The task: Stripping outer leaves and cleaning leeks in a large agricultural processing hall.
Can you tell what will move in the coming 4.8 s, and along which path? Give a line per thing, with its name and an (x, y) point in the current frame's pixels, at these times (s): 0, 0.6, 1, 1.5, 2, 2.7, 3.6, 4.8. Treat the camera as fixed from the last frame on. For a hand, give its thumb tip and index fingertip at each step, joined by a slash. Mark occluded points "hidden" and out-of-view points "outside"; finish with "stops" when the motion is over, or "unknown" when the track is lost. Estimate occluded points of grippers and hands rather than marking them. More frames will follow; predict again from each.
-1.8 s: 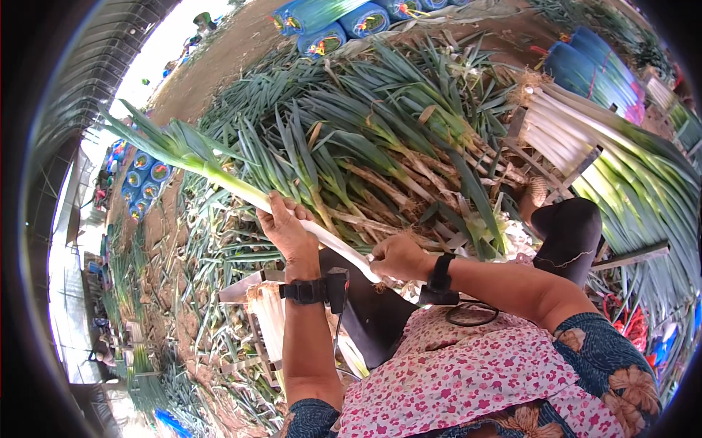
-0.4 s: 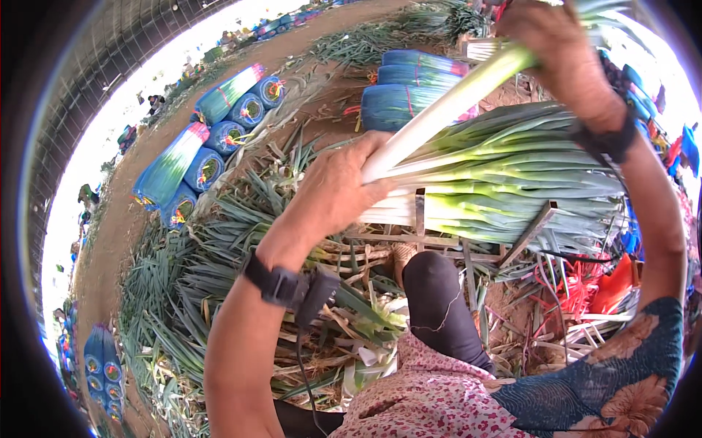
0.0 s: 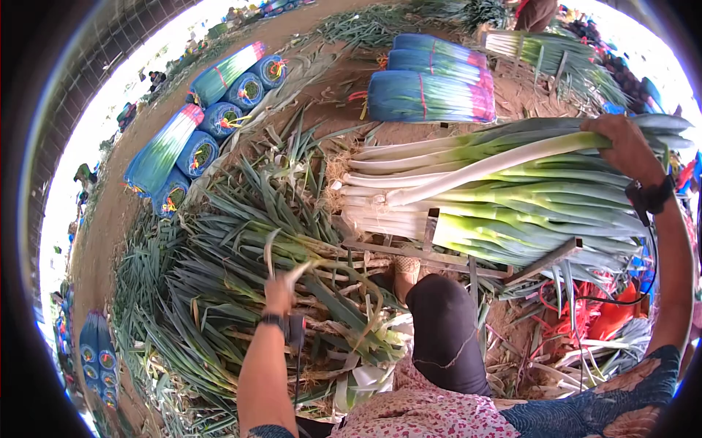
long leek with white stalk: (526, 152) (466, 148) (476, 160) (482, 157) stops
left hand: (302, 297)/(300, 287) (356, 188)/(350, 176) (406, 175)/(400, 174) (400, 174)/(395, 175) (397, 175)/(391, 176) (396, 174)/(392, 174) (389, 175)/(384, 175) (279, 361)/(278, 353)
right hand: (604, 151)/(588, 126) (496, 166)/(490, 148) (487, 176)/(481, 161) (561, 179)/(539, 152) (587, 110)/(580, 92) (514, 170)/(504, 151) (578, 136)/(568, 121) (478, 137)/(477, 131)

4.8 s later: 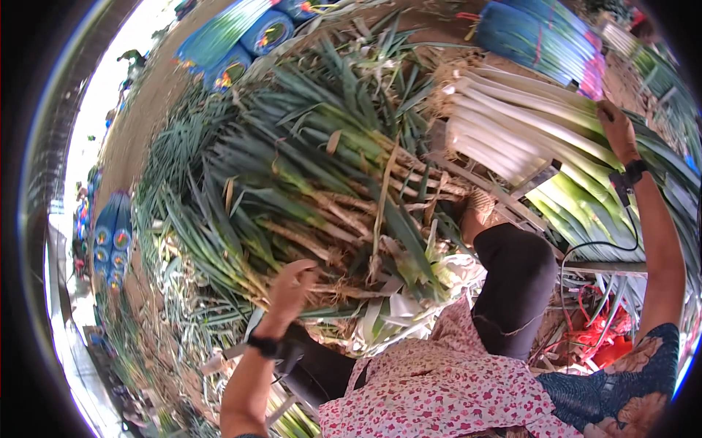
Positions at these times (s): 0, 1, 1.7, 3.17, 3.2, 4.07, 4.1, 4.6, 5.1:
thick leek with green leaves: hidden (267, 226) (286, 234) (251, 268) (256, 276) (241, 282) (241, 285) (236, 294) (236, 287)
left hand: (310, 279)/(310, 269) (253, 287)/(256, 280) (260, 287)/(264, 279) (242, 263)/(253, 254) (246, 259)/(261, 248) (216, 279)/(229, 261) (214, 280)/(227, 262) (211, 294)/(218, 274) (222, 276)/(228, 273)
right hand: (597, 110)/(596, 103) (320, 262)/(332, 254) (328, 276)/(341, 273) (331, 326)/(341, 310) (345, 349)/(358, 331) (262, 300)/(262, 283) (259, 301)/(257, 285) (253, 304)/(248, 288) (288, 293)/(289, 282)

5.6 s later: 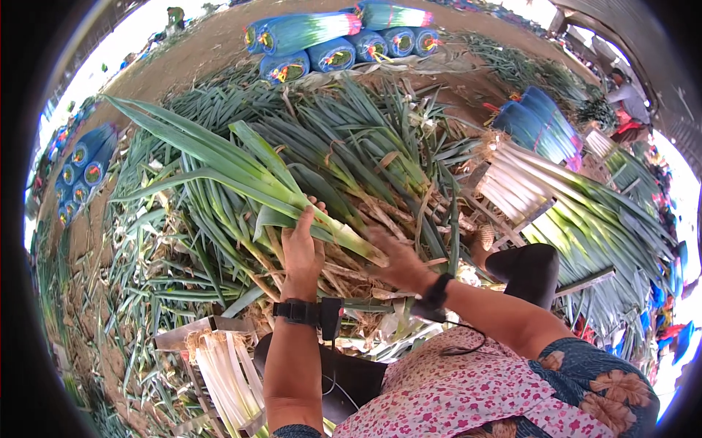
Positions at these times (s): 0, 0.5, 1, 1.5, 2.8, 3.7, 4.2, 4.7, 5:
thick leek with green leaves: (313, 217) (370, 195) (346, 207) (310, 208) (318, 204) (307, 206) (307, 199) (315, 209) (313, 208)
left hand: (307, 210)/(302, 199) (220, 228)/(220, 228) (327, 210)/(330, 198) (304, 200)/(311, 198) (316, 203)/(297, 185) (309, 197)/(317, 178) (294, 195)/(308, 181) (294, 196)/(310, 198) (297, 200)/(310, 201)
right hand: (371, 265)/(375, 233) (392, 235)/(383, 224) (373, 242)/(363, 245) (388, 216)/(383, 204) (338, 231)/(348, 228) (398, 266)/(401, 262) (343, 256)/(348, 241) (343, 256)/(345, 247) (343, 253)/(347, 248)

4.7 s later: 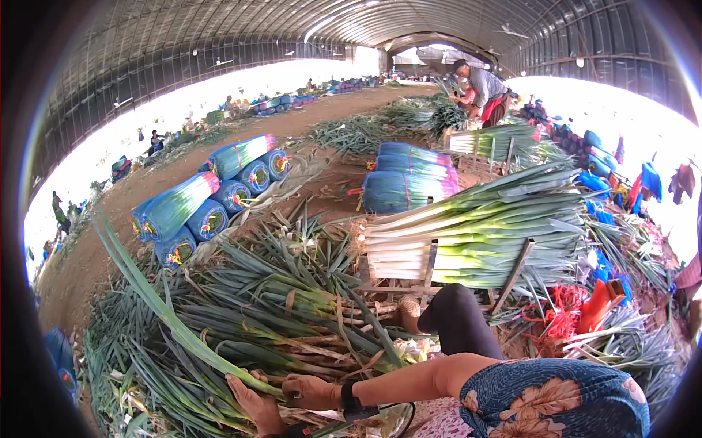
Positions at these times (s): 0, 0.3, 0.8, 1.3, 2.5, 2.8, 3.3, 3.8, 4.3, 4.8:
thick leek with green leaves: (247, 379) (246, 378) (214, 384) (216, 388) (240, 378) (243, 374) (218, 386) (203, 391) stops
left hand: (227, 377)/(239, 373) (232, 378)/(242, 373) (225, 389)/(206, 384) (206, 384)/(214, 382) (225, 380)/(232, 369) (236, 376)/(241, 368) (206, 384)/(215, 377) (189, 392)/(192, 385) (192, 389)/(198, 380) (190, 390)/(193, 372)
right hand: (289, 401)/(287, 394) (288, 399)/(288, 394) (376, 415)/(375, 413) (319, 407)/(309, 391) (306, 402)/(292, 384) (277, 385)/(268, 377) (343, 393)/(342, 395) (333, 405)/(328, 395) (306, 412)/(307, 410) (310, 384)/(307, 390)

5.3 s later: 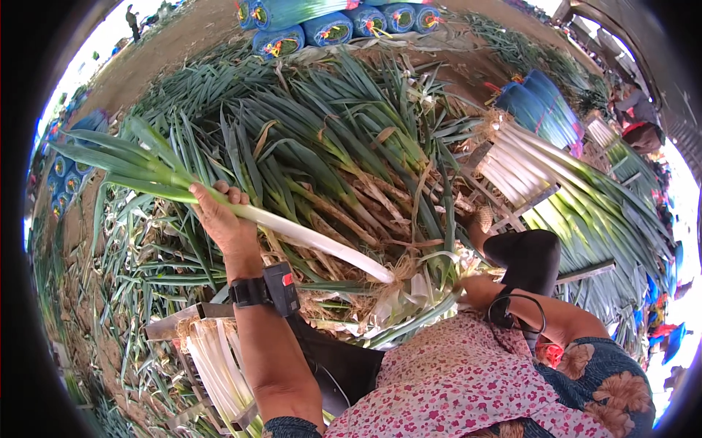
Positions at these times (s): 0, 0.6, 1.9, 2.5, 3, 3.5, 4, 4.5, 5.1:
thick leek with green leaves: (214, 201) (246, 185) (252, 178) (258, 176) (254, 180) (226, 192) (223, 198) (245, 181) (248, 179)
left hand: (193, 185)/(201, 177) (246, 173)/(269, 168) (255, 167)/(266, 177) (272, 162)/(280, 167) (271, 164)/(275, 169) (235, 170)/(239, 174) (224, 173)/(233, 185) (241, 164)/(252, 155) (261, 161)/(259, 167)
right hand: (449, 293)/(448, 283) (367, 280)/(366, 256) (397, 219)/(392, 199) (358, 264)/(356, 245) (359, 241)/(358, 237) (422, 242)/(418, 250) (452, 287)/(446, 260) (370, 272)/(365, 259) (360, 265)/(363, 257)

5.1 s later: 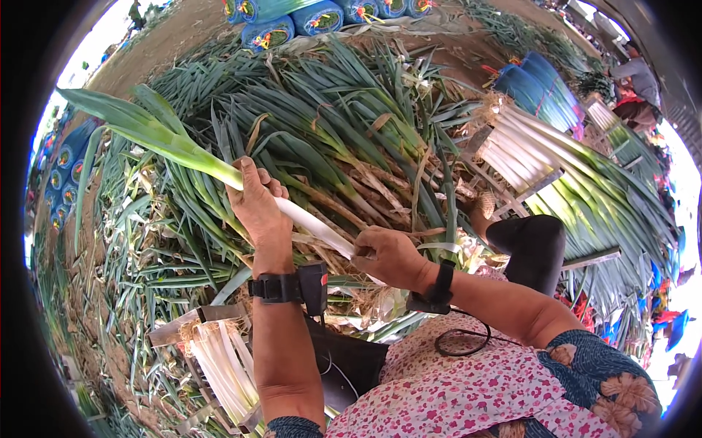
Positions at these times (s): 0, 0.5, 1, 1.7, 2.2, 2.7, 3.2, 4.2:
thick leek with green leaves: (236, 178) (215, 189) (223, 186) (228, 182) (225, 170) (294, 175) (567, 185) (586, 147)
left hand: (248, 159)/(247, 165) (218, 165)/(223, 172) (228, 163)/(232, 171) (230, 158)/(237, 159) (241, 161)/(256, 155) (329, 176)/(331, 173) (533, 239)/(533, 229) (500, 103)/(498, 95)
right hand: (358, 261)/(361, 253) (412, 315)/(412, 307) (375, 257)/(378, 250) (383, 269)/(373, 261) (387, 275)/(386, 273) (460, 282)/(452, 268) (583, 173)/(576, 163) (598, 164)/(594, 153)

